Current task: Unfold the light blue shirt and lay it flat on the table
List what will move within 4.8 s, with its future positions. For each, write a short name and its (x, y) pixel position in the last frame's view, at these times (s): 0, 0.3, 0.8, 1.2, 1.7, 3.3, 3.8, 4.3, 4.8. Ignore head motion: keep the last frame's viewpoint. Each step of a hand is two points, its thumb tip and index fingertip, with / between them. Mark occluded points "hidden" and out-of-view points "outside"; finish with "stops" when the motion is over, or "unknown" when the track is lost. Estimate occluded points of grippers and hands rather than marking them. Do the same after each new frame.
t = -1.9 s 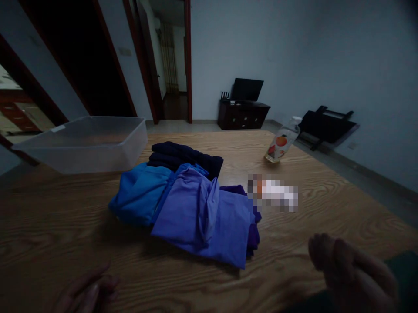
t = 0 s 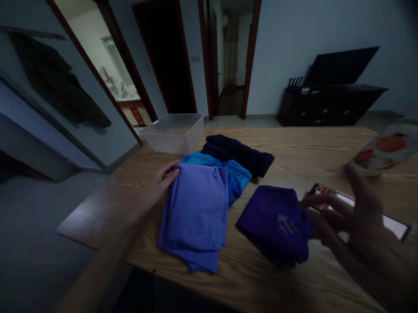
light periwinkle-blue T-shirt: (196, 213) (191, 213) (189, 180) (201, 175) (243, 234) (231, 212) (278, 181) (246, 122) (245, 150)
left hand: (183, 171)/(184, 167) (185, 169)/(187, 166) (193, 149)/(200, 141) (201, 135)/(211, 133) (225, 161)/(231, 164) (234, 108)/(236, 108) (222, 87)/(224, 84) (173, 114)/(178, 114) (193, 135)/(194, 131)

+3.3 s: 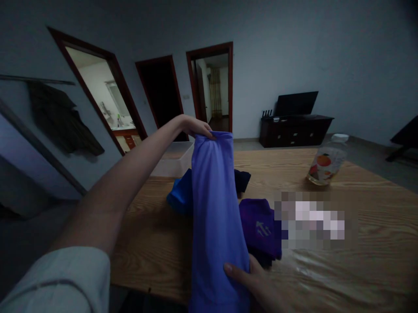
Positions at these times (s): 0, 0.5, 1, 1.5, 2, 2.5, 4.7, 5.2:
light periwinkle-blue T-shirt: (217, 222) (251, 193) (223, 150) (224, 170) (218, 135) (215, 180) (237, 124) (218, 141)
left hand: (214, 141)/(215, 141) (205, 128)/(206, 126) (170, 145)/(173, 145) (185, 160)/(186, 157) (173, 127)/(172, 121) (177, 183)/(183, 178) (197, 61)/(196, 43) (142, 37)/(153, 39)

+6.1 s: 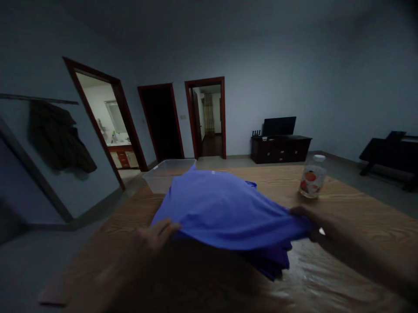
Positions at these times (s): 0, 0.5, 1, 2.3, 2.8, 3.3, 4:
light periwinkle-blue T-shirt: (225, 211) (226, 261) (224, 251) (224, 234) (223, 229) (223, 222) (226, 217)
left hand: (168, 235)/(184, 226) outside (172, 209)/(176, 206) (202, 183)/(203, 182) (204, 173)/(203, 174) (199, 149)/(200, 149) (191, 115)/(193, 124)

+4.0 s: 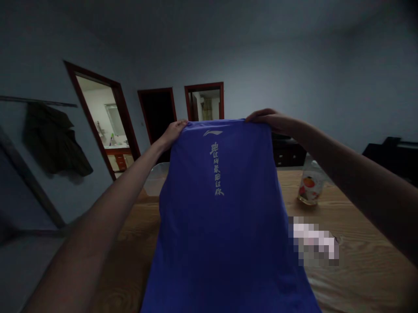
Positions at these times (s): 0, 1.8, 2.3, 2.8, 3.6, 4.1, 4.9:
light periwinkle-blue T-shirt: (222, 226) (228, 237) (226, 237) (224, 240) (219, 237) (215, 235) (216, 229)
left hand: (189, 120)/(190, 129) (237, 186)/(238, 182) (230, 182)/(229, 179) (227, 187)/(225, 186) unknown
right hand: (252, 119)/(246, 123) (244, 173)/(246, 173) (234, 186)/(231, 182) (251, 204)/(238, 197) (235, 193)/(229, 194) (195, 183)/(194, 180) (201, 166)/(202, 166)

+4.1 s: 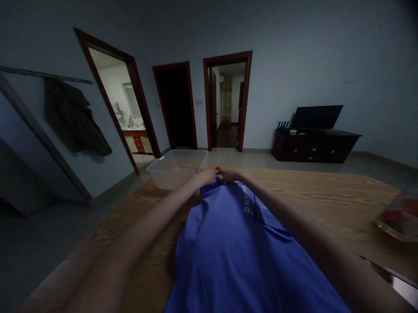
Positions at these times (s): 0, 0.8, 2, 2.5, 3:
light periwinkle-blue T-shirt: (238, 254) (244, 253) (251, 262) (249, 259) (245, 259)
left hand: (219, 180)/(217, 177) (204, 175)/(199, 175) (241, 182)/(236, 181) (236, 177)/(233, 176) (237, 174)/(235, 174)
right hand: (214, 181)/(212, 176) (224, 159)/(225, 160) (252, 189)/(254, 189) (246, 191)/(247, 194) (246, 185)/(246, 187)

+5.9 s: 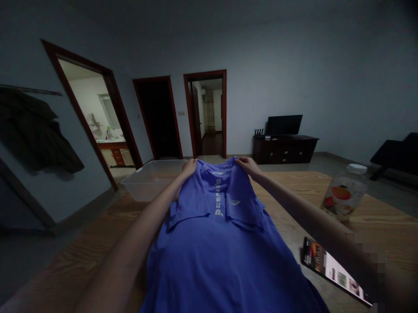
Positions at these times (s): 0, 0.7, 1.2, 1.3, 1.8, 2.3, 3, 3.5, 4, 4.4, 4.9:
light periwinkle-blue T-shirt: (222, 248) (222, 247) (221, 260) (221, 264) outside outside outside outside (217, 306) (216, 281) outside
right hand: (232, 159)/(234, 164) (230, 160)/(233, 165) (233, 160)/(238, 161) (235, 161)/(240, 161) (286, 302)/(279, 297) outside (268, 248)/(269, 248) (267, 229)/(264, 227) (266, 220)/(261, 220) (266, 202)/(264, 203) outside

